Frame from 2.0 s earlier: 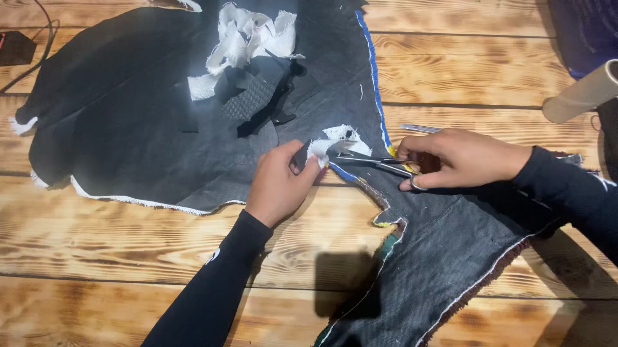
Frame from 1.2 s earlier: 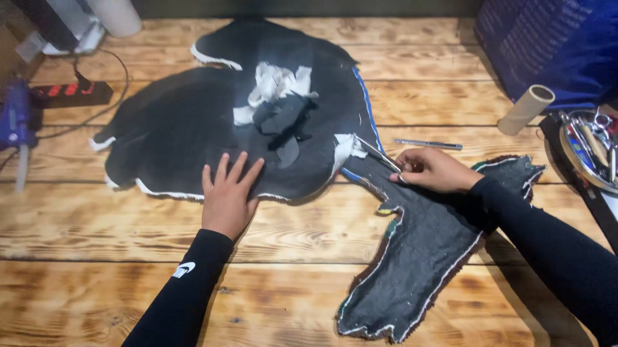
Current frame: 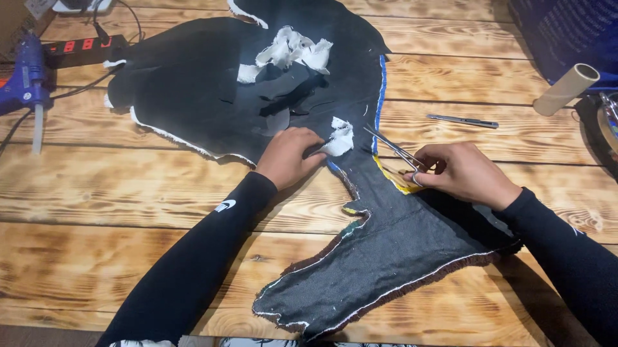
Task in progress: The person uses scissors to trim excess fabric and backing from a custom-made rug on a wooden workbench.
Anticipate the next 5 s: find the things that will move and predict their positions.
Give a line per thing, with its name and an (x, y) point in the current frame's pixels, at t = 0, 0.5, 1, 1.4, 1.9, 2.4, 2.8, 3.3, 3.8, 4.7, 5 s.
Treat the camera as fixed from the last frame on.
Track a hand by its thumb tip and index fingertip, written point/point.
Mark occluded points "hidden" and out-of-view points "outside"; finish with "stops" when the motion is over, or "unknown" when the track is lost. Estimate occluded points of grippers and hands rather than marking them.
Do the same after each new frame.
metal scissors: (400, 152) (371, 170) (358, 158) (351, 156) (347, 151) (345, 149) (344, 151) (345, 150) (347, 152) stops
black-backed shaped rug: (314, 116) (308, 114) (301, 106) (301, 105) (298, 101) stops
frayed white fabric strip: (338, 140) (329, 139) (326, 137) (320, 139) (319, 137) stops
left hand: (325, 157)/(321, 143) (316, 148)/(314, 144) (313, 146)/(312, 148) (307, 147)/(306, 151) (306, 147)/(306, 152) (307, 147)/(306, 154) (305, 149)/(306, 154) (303, 148)/(306, 152) (303, 151)/(305, 150) (303, 150)/(302, 147) (301, 150)/(301, 146)
right hand: (406, 179)/(419, 167) (387, 188)/(386, 169) (371, 175)/(369, 162) (370, 167)/(364, 155) (368, 159)/(359, 147) (367, 158)/(358, 146) (369, 159)/(362, 152) (367, 160)/(366, 156) (369, 162)/(366, 159) stops

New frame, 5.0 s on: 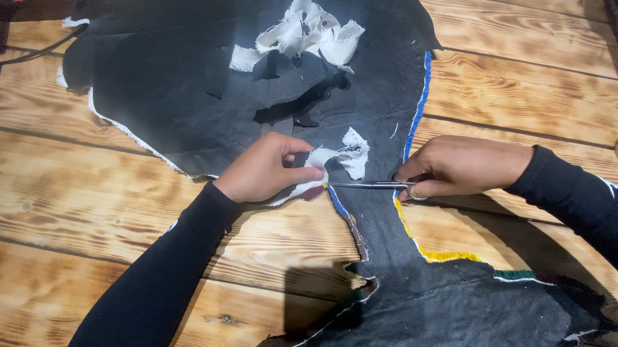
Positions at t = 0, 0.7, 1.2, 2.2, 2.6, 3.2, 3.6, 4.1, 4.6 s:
metal scissors: (377, 185) (380, 185) (379, 185) (377, 191) (384, 190) (386, 197) (386, 203) (389, 208) (445, 229)
frayed white fabric strip: (340, 156) (342, 158) (341, 157) (340, 159) (341, 182) (340, 188) (338, 192) (341, 194) (359, 217)
left hand: (321, 175)/(321, 166) (323, 178)/(324, 165) (321, 179)/(322, 168) (318, 179)/(319, 168) (314, 210)/(323, 200) (315, 193)/(310, 193) (309, 170)/(309, 156) (313, 185)/(311, 185) (301, 234)/(308, 207)
right hand: (408, 200)/(401, 196) (411, 203)/(400, 204) (408, 203)/(402, 196) (399, 213)/(403, 202) (408, 218)/(409, 199) (407, 224)/(407, 203) (406, 230)/(406, 208) (404, 236)/(410, 219) (483, 260)/(479, 251)

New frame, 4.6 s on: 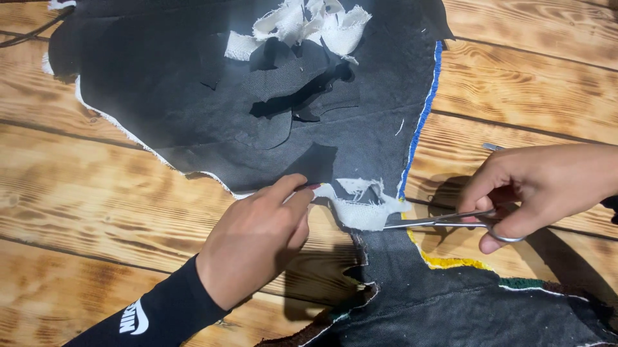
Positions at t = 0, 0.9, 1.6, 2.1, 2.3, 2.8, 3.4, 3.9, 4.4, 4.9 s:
metal scissors: (448, 220) (487, 198) (388, 192) (379, 186) (378, 183) (376, 182) (378, 180) (377, 178) (374, 176) (374, 174)
left hand: (297, 224)/(305, 196) (325, 212)/(330, 204) (320, 216)/(320, 206) (323, 220)/(321, 209) (324, 221)/(321, 210) (321, 222)/(317, 211) (321, 218)/(328, 200) stops
right hand: (486, 253)/(483, 244) (542, 234)/(516, 215) (443, 210)/(425, 186) (448, 197)/(412, 168) (446, 191)/(409, 163) (442, 186)/(404, 159) (444, 185)/(406, 156) (443, 178)/(406, 154) (435, 168)/(398, 151) (429, 162)/(396, 149)

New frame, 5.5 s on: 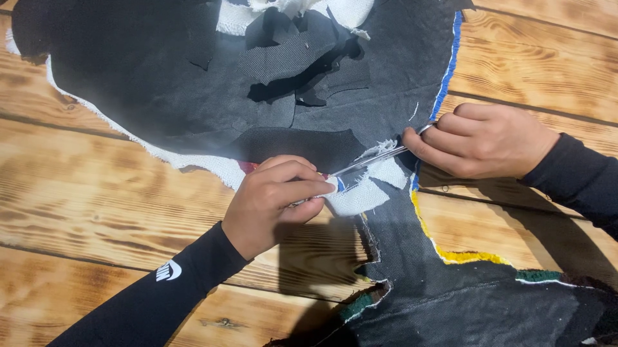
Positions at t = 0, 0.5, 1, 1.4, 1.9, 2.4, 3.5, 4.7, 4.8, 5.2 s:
metal scissors: (379, 157) (380, 158) (383, 156) (381, 158) (381, 157) (386, 153) (398, 186) stops
frayed white fabric strip: (364, 193) (365, 194) (364, 194) (365, 194) (366, 194) (353, 178) (355, 166) stops
left hand: (323, 205)/(330, 190) (324, 204)/(331, 190) (322, 208)/(331, 192) (315, 206)/(332, 191) (323, 210)/(334, 194) (319, 189)/(321, 173) (319, 174)/(324, 162) (324, 172)/(331, 162) stops
right hand: (439, 145)/(405, 131) (439, 146)/(406, 131) (445, 146)/(407, 127) (446, 144)/(406, 128) (443, 141)/(403, 128) (443, 148)/(400, 127) (438, 212)/(423, 208) (442, 206)/(425, 199) (434, 209)/(426, 198) (432, 210)/(425, 198)

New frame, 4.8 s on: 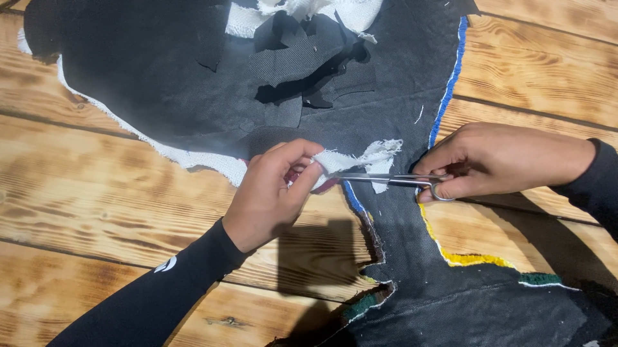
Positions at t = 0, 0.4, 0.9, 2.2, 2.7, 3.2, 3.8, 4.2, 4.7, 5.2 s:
metal scissors: (394, 179) (392, 179) (388, 176) (382, 158) stops
frayed white fabric strip: (353, 161) (354, 161) (365, 192) stops
left hand: (320, 166)/(327, 157) (320, 166)/(324, 155) (318, 210)/(331, 191) (323, 213)/(335, 197) (320, 215)/(332, 200) (321, 214)/(334, 199) (323, 214)/(333, 196) (322, 215)/(336, 200) stops
right hand: (426, 205)/(418, 195) (424, 206)/(418, 195) (431, 194)/(426, 175) (438, 140)/(401, 128) (435, 148)/(397, 135) (444, 139)/(401, 129) (446, 140)/(404, 129) (439, 145)/(401, 130) stops

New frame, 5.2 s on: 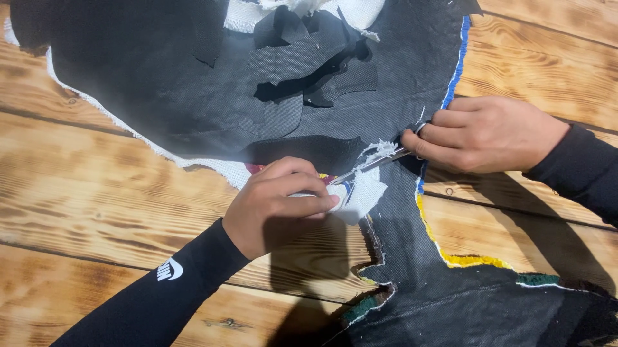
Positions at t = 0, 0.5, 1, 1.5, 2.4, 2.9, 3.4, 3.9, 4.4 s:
metal scissors: (384, 159) (383, 163) (382, 165) (383, 166) (385, 165) (383, 163) (392, 157) (395, 163) (390, 172)
frayed white fabric strip: (364, 192) (363, 192) (362, 193) (363, 194) (363, 194) (362, 193) (355, 180) (360, 183) (348, 155)
left hand: (321, 215)/(338, 203) (320, 216)/(339, 200) (319, 214)/(337, 201) (320, 216)/(337, 202) (316, 218)/(334, 208) (315, 216)/(335, 205) (320, 188)/(327, 175) (337, 195)/(335, 168) (323, 163)/(322, 155)
right hand: (444, 146)/(403, 130) (442, 155)/(402, 135) (442, 157)/(402, 138) (446, 163)/(402, 139) (449, 158)/(409, 135) (444, 153)/(403, 134) (447, 151)/(404, 131) (438, 179)/(413, 153) (431, 192)/(423, 172)

